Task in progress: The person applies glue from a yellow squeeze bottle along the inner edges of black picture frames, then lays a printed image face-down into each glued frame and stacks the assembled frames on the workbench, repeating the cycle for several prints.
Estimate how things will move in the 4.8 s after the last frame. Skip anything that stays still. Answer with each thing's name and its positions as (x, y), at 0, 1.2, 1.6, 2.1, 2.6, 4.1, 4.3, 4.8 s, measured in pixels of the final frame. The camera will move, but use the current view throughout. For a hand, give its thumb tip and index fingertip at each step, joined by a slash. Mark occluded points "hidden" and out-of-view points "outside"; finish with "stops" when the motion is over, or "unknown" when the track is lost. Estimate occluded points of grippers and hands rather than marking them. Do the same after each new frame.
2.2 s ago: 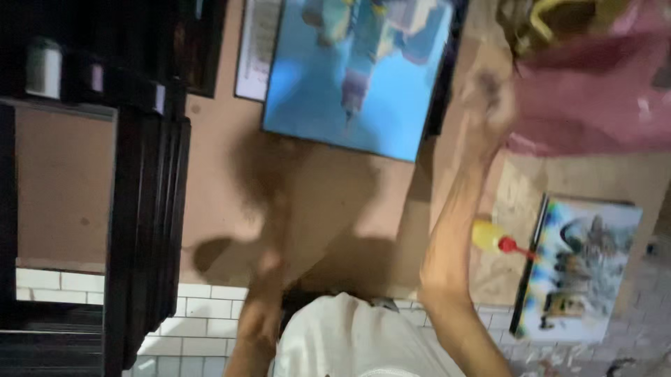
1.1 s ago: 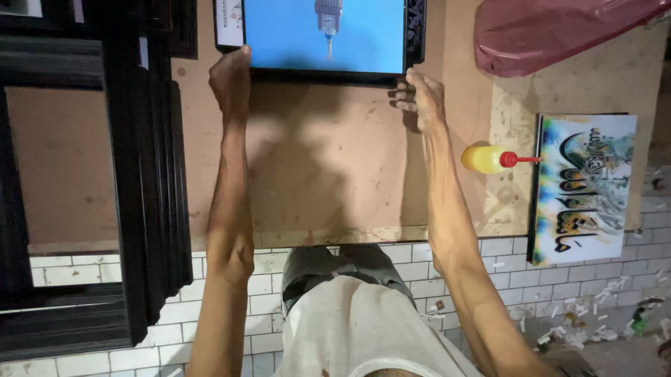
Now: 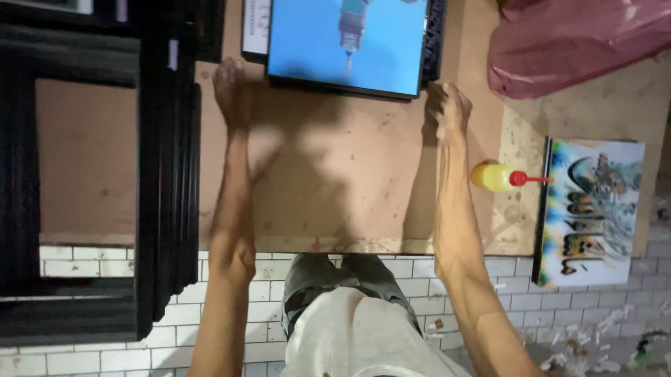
framed blue clock tower picture: (348, 31) (344, 28) (346, 10) (389, 85) stops
yellow glue bottle with red nozzle: (497, 177) (497, 177) (497, 177) (497, 177) (497, 177) (507, 210) (397, 221) (331, 243)
thin black picture frame: (52, 188) (52, 188) (52, 188) (52, 188) (18, 211) (368, 181) (369, 187) (361, 204)
left hand: (252, 39)/(248, 32) (258, 35)/(271, 62) (263, 40)/(272, 68) (204, 197)/(185, 192) (127, 250)/(120, 252) (309, 251)/(275, 252) (316, 247)/(281, 245) (318, 261)/(288, 247)
right hand: (440, 72)/(434, 70) (411, 84)/(407, 81) (411, 74)/(407, 73) (419, 108)/(413, 105) (413, 189)/(409, 181) (491, 209)/(500, 180) (399, 220)/(398, 193) (333, 237)/(332, 224)

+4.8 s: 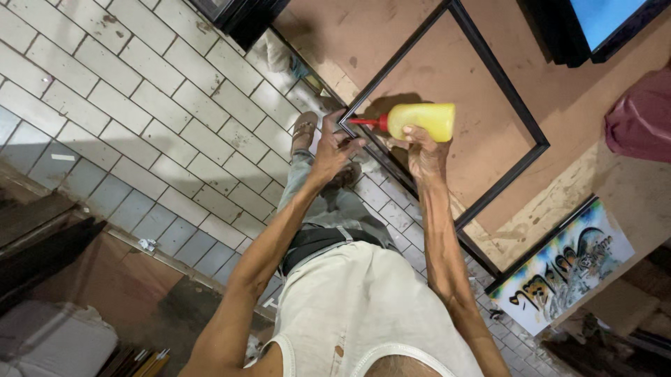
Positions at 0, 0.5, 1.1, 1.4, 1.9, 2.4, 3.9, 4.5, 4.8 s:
yellow glue bottle with red nozzle: (417, 121) (408, 130) (480, 62) (523, 18) (530, 100) (584, 180) (423, 145) (443, 167) (502, 216)
thin black picture frame: (446, 120) (446, 118) (447, 117) (448, 120) (450, 123) (452, 124) (457, 132) (466, 121) (465, 124)
left hand: (369, 137)/(348, 105) (366, 141)/(344, 115) (368, 141)/(344, 111) (369, 138)/(348, 109) (362, 137)/(341, 113) (358, 131)/(354, 122) (341, 109)/(366, 112) (322, 101)/(358, 109) (331, 101)/(357, 108)
right hand: (408, 125)/(414, 113) (394, 135)/(408, 118) (467, 60)/(480, 45) (505, 12)/outside (515, 82)/(549, 73) (569, 163)/(594, 164) (408, 157)/(422, 128) (427, 165)/(437, 152) (496, 214)/(500, 201)

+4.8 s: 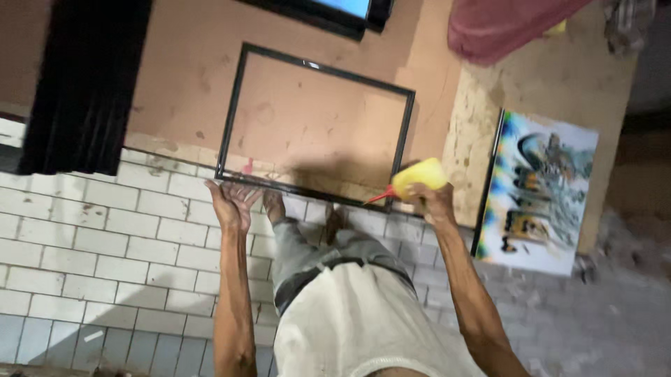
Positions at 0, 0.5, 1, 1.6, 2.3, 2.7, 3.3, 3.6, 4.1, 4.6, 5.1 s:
yellow glue bottle with red nozzle: (417, 179) (442, 89) stops
left hand: (200, 175)/(236, 167) (223, 222)/(232, 221) (247, 228)/(253, 229) (171, 297)/(179, 295) (214, 303)/(218, 303) (218, 287)/(219, 287) (224, 276)/(226, 281) (233, 275)/(237, 277) (234, 271)/(237, 273) (257, 236)/(257, 234) (388, 249)/(393, 238)
right hand: (412, 180)/(413, 167) (447, 66)/(424, 59) (376, 123)/(349, 128) (173, 239)/(147, 273) (181, 220)/(161, 253) (179, 205)/(159, 241) (186, 153)/(121, 220) (211, 133)/(152, 196) (235, 142)/(221, 160) (332, 177)/(315, 195) (464, 202)/(471, 187)

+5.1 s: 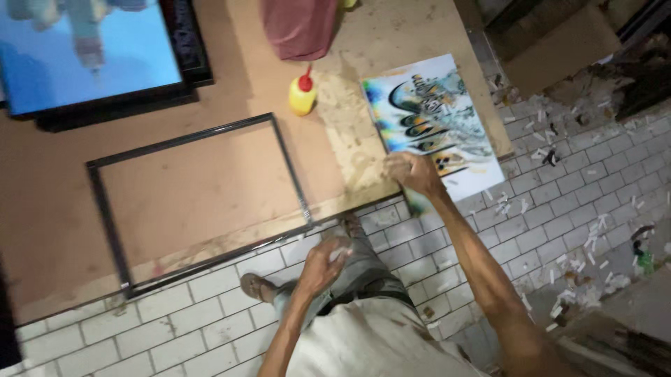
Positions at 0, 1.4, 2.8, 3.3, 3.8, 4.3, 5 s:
colorful Arabic calligraphy print: (435, 131) (432, 128) (429, 130) (455, 108) (398, 92) (224, 211) (220, 198)
left hand: (348, 249)/(348, 237) (443, 149)/(417, 126) (447, 147)/(421, 123) (421, 154)/(400, 135) (300, 213)/(296, 196) (139, 260)/(117, 247) (146, 221)/(124, 205)
right hand: (384, 169)/(385, 153) (389, 62)/(389, 48) (448, 30)/(443, 42) (473, 25)/(476, 23) (490, 54)/(486, 42) (339, 231)/(338, 193) (322, 235)/(321, 191)

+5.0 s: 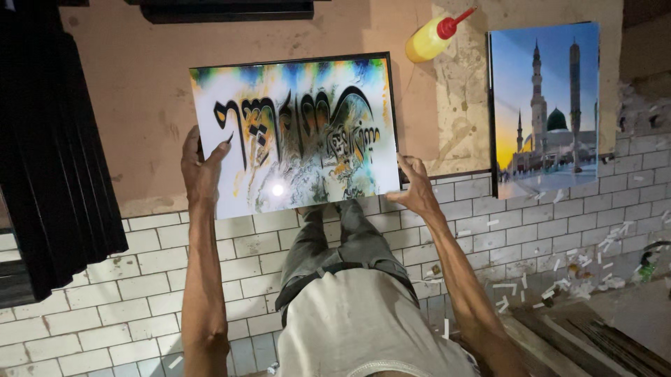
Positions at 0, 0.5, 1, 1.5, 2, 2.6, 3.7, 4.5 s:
yellow glue bottle with red nozzle: (430, 40) (430, 40) (430, 40) (430, 40) (430, 40) (430, 40) (417, 35) (602, 98)
thin black picture frame: (296, 128) (290, 133) (288, 127) (294, 131) outside outside outside hidden
colorful Arabic calligraphy print: (297, 136) (298, 132) (308, 123) (304, 126) outside outside outside hidden
thin black picture frame: hidden hidden hidden outside outside outside outside (275, 135)
left hand: (226, 147)/(204, 123) (235, 146)/(200, 123) (235, 189)/(209, 178) (224, 193)/(216, 186) outside outside (33, 201)/(4, 202) (263, 253)/(268, 237)
right hand: (386, 196)/(397, 151) (387, 185)/(396, 152) (388, 173)/(401, 150) (393, 141)/(392, 138) outside outside (440, 39)/(400, 17) (623, 116)/(628, 84)

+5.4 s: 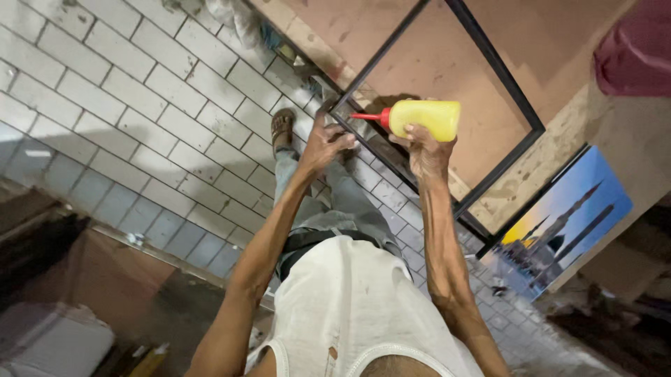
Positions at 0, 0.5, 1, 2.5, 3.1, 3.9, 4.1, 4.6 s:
yellow glue bottle with red nozzle: (421, 119) (402, 111) (425, 95) (570, 107) (559, 143) (476, 248) (486, 228) (416, 125)
thin black picture frame: (435, 110) (429, 96) (431, 92) (465, 99) (476, 117) (463, 120) (456, 125) (460, 119)
left hand: (358, 131)/(335, 90) (361, 132)/(344, 90) (361, 134)/(346, 93) (360, 133)/(355, 119) (365, 139)/(358, 126) (358, 144)/(353, 126) (361, 142)/(354, 127) (341, 111)/(366, 111)
right hand: (411, 126)/(427, 100) (396, 120)/(406, 102) (414, 104)/(424, 91) (548, 97)/(577, 92) (537, 131)/(567, 121) (460, 242)/(480, 232) (462, 230)/(485, 215) (399, 139)/(410, 110)

